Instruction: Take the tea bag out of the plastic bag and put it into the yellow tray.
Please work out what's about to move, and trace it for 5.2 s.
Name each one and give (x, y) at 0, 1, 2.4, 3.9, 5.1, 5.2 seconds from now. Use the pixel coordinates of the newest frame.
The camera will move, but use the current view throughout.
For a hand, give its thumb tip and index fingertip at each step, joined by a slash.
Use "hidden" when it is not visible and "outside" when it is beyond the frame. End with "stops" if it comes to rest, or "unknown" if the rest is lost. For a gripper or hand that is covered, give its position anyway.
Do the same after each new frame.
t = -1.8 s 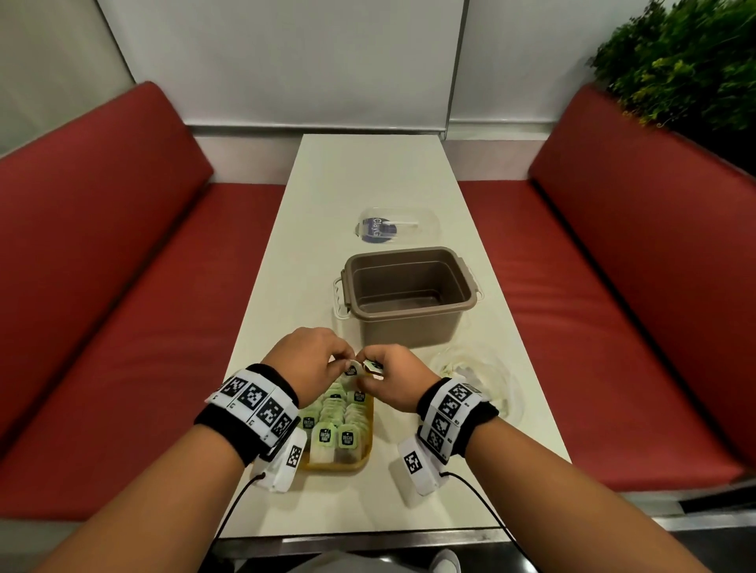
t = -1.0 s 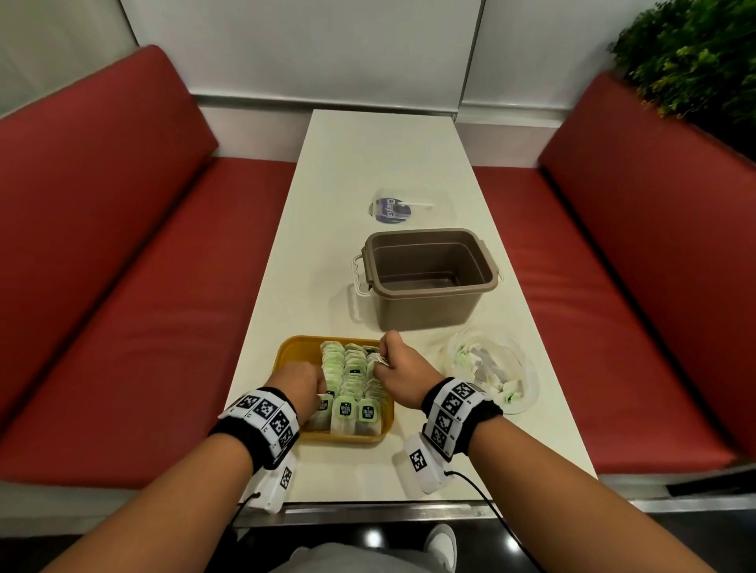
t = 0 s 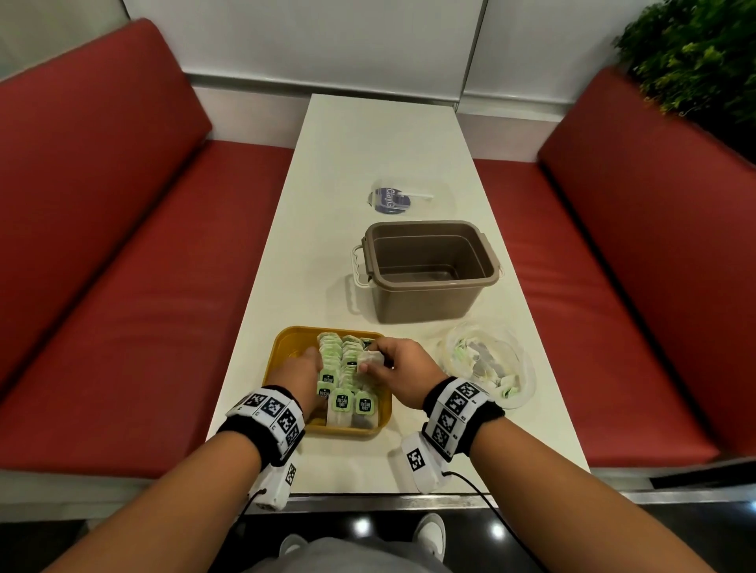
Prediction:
green-tagged tea bag: (370, 360) (341, 354) (320, 403) hidden hidden hidden
left hand: (324, 398)/(316, 370) (340, 350)/(344, 345) (317, 401)/(312, 365) (478, 350)/(485, 349) (503, 349)/(506, 346) (495, 358)/(491, 357)
right hand: (360, 363)/(366, 363) (335, 367)/(346, 358) (351, 389)/(354, 384) (495, 388)/(498, 350) (518, 345)/(522, 342) (518, 347)/(528, 344)

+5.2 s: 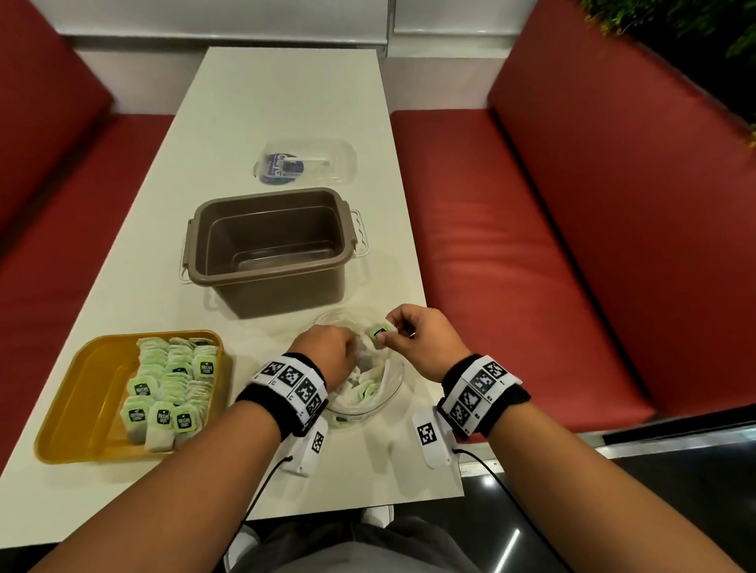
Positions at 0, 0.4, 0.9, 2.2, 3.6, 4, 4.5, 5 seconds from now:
green-tagged tea bag: (379, 333) (396, 330) (376, 335) (186, 360) (149, 383) (138, 381) (120, 434) (134, 425)
green-tagged tea bag: hidden hidden (350, 345) (111, 368) (106, 432) (106, 432) hidden hidden
left hand: (356, 350)/(355, 348) (354, 347)/(356, 352) (350, 336)/(346, 338) (123, 361)/(131, 351) (137, 396)/(125, 377) (133, 368)/(130, 371) (116, 419)/(123, 420) (135, 442)/(128, 391)
right hand: (375, 337)/(387, 333) (393, 338)/(404, 341) (351, 362)/(355, 332) (172, 371)/(166, 363) (148, 386)/(150, 395) (130, 398)/(147, 394) (194, 383)/(210, 347) (209, 380)/(213, 342)

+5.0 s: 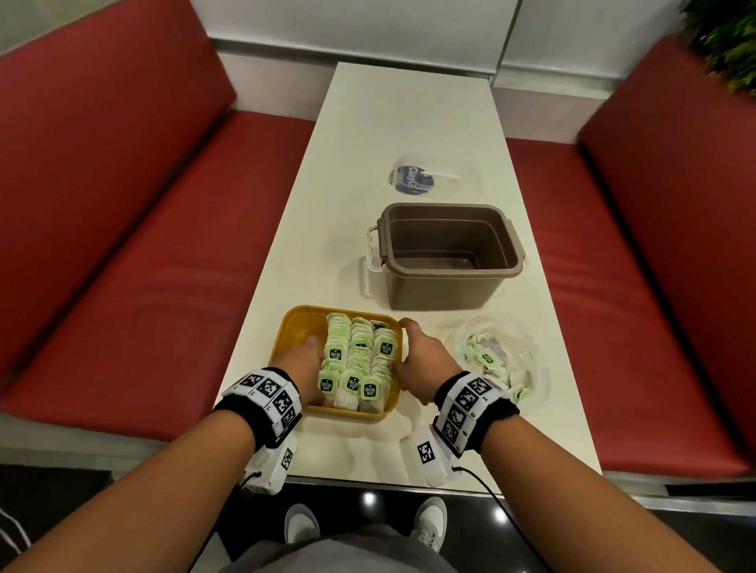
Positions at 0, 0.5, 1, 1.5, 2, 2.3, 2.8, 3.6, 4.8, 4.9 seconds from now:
green-tagged tea bag: hidden hidden hidden (522, 349) (552, 350) (549, 344) (528, 341) (412, 332) (407, 363) (407, 356)
green-tagged tea bag: hidden hidden hidden hidden hidden (516, 356) (508, 344) (384, 331) (335, 394) (330, 392)
left hand: (325, 401)/(318, 357) (338, 377)/(329, 337) (490, 362)/(500, 348) (524, 337)/(523, 336) (520, 373)/(510, 374) (504, 343)/(517, 349) (509, 332)/(506, 333) (383, 321)/(386, 322) (332, 404)/(324, 355) (334, 402)/(321, 355)
right hand: (398, 358)/(395, 326) (404, 351)/(412, 318) (508, 383)/(515, 345) (520, 360)/(518, 337) (546, 358)/(559, 358) (550, 351)/(543, 342) (507, 355)/(508, 342) (394, 340)/(395, 338) (397, 370)/(401, 350) (400, 363)/(410, 353)

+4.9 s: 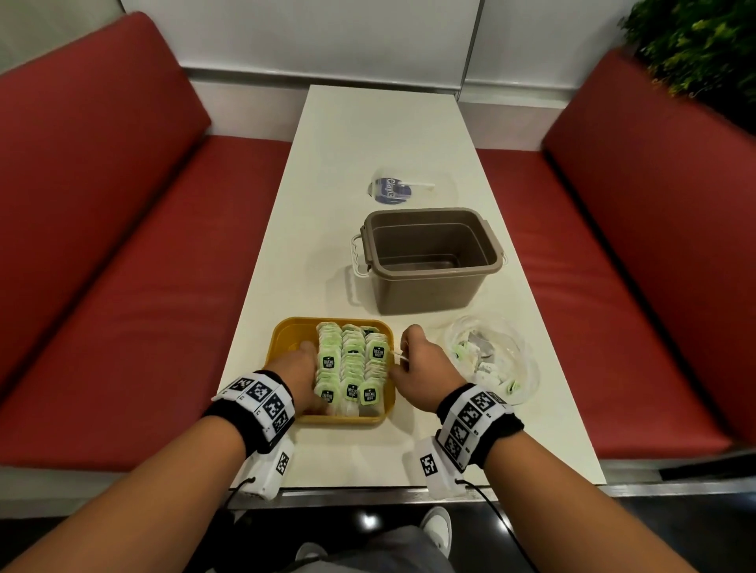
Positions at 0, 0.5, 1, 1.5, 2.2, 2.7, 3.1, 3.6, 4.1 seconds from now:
green-tagged tea bag: (399, 356) (371, 349) (351, 363) (338, 359) (329, 394) stops
left hand: (331, 408)/(315, 363) (365, 342)/(365, 340) (342, 353)/(347, 348) (334, 347)/(338, 347) (327, 413)/(323, 374) (352, 378)/(341, 338) (485, 336)/(487, 334) (483, 342)/(478, 340) (508, 334)/(515, 328)
right hand: (393, 363)/(402, 352) (360, 354)/(368, 362) (355, 375)/(355, 349) (344, 367)/(351, 366) (391, 365)/(391, 338) (409, 353)/(411, 332) (508, 355)/(504, 350) (505, 375)/(504, 341) (515, 337)/(509, 324)

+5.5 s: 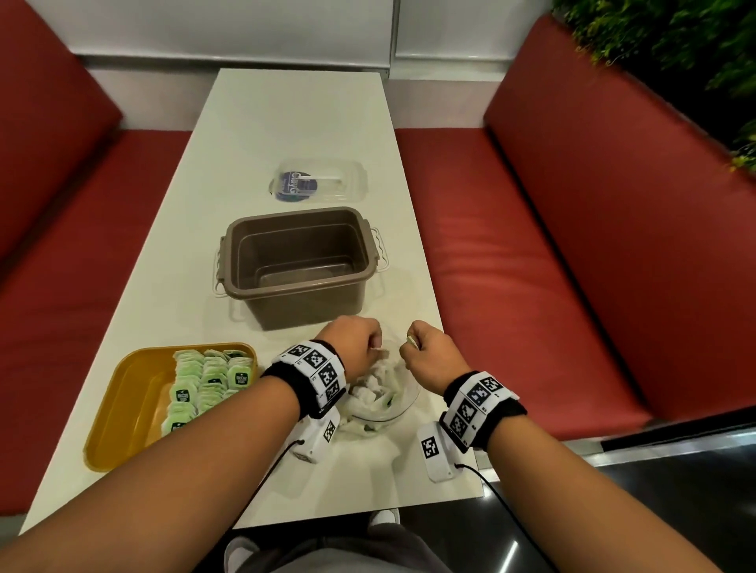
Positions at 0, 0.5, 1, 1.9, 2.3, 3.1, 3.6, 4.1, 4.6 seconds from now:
green-tagged tea bag: (412, 340) (316, 340) (199, 346) (192, 354) (185, 356) (153, 339) (131, 367) (154, 365) (158, 365)
green-tagged tea bag: hidden (286, 350) (147, 358) (143, 368) (146, 364) (120, 369) hidden hidden hidden
left hand: (382, 351)/(376, 348) (280, 359)/(302, 333) (162, 340)/(172, 338) (144, 358)/(141, 359) (158, 357)/(136, 353) (154, 327)/(158, 323) (116, 354)/(129, 359) (131, 350)/(137, 351) (289, 344)/(287, 339)
right hand: (406, 347)/(414, 349) (314, 346)/(303, 353) (174, 358)/(187, 358) (198, 355)/(195, 355) (191, 356)/(193, 351) (165, 351)/(174, 350) (222, 348)/(232, 328) (247, 357)/(250, 342) (340, 342)/(341, 340)

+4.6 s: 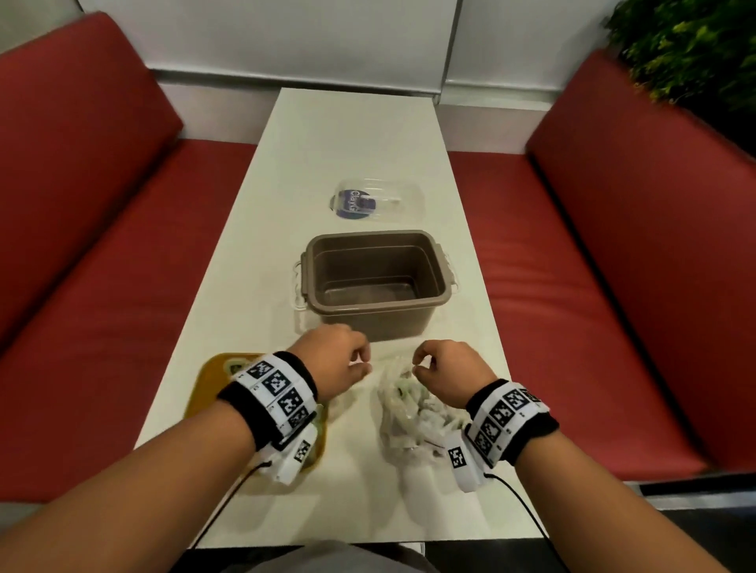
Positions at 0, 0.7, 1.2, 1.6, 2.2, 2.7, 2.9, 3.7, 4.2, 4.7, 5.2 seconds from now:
clear plastic bag of tea bags: (419, 413) (461, 368) (447, 395) (442, 386) stops
green-tagged tea bag: hidden (433, 355) (422, 371) (428, 363) (458, 362) (470, 375) (469, 368) (377, 364) (303, 351) (282, 361) (263, 355)
green-tagged tea bag: hidden hidden hidden hidden hidden (429, 363) (433, 365) (349, 368) (242, 354) (231, 378) (224, 383)
left hand: (372, 364)/(367, 358) (422, 404)/(420, 335) (424, 426)/(400, 375) (436, 375)/(410, 380) (447, 375)/(442, 358) (417, 387)/(417, 389) (423, 367)/(426, 366) (353, 358)/(352, 353) (235, 344)/(238, 341) (227, 369)/(223, 368) (265, 336)/(262, 333)
right hand: (416, 365)/(415, 362) (470, 393)/(473, 341) (458, 435)/(467, 365) (460, 423)/(466, 360) (464, 370)/(475, 377) (472, 381)/(483, 378) (467, 376)/(466, 366) (348, 375)/(353, 365) (293, 358)/(296, 345) (284, 356)/(284, 355) (269, 348)/(270, 348)

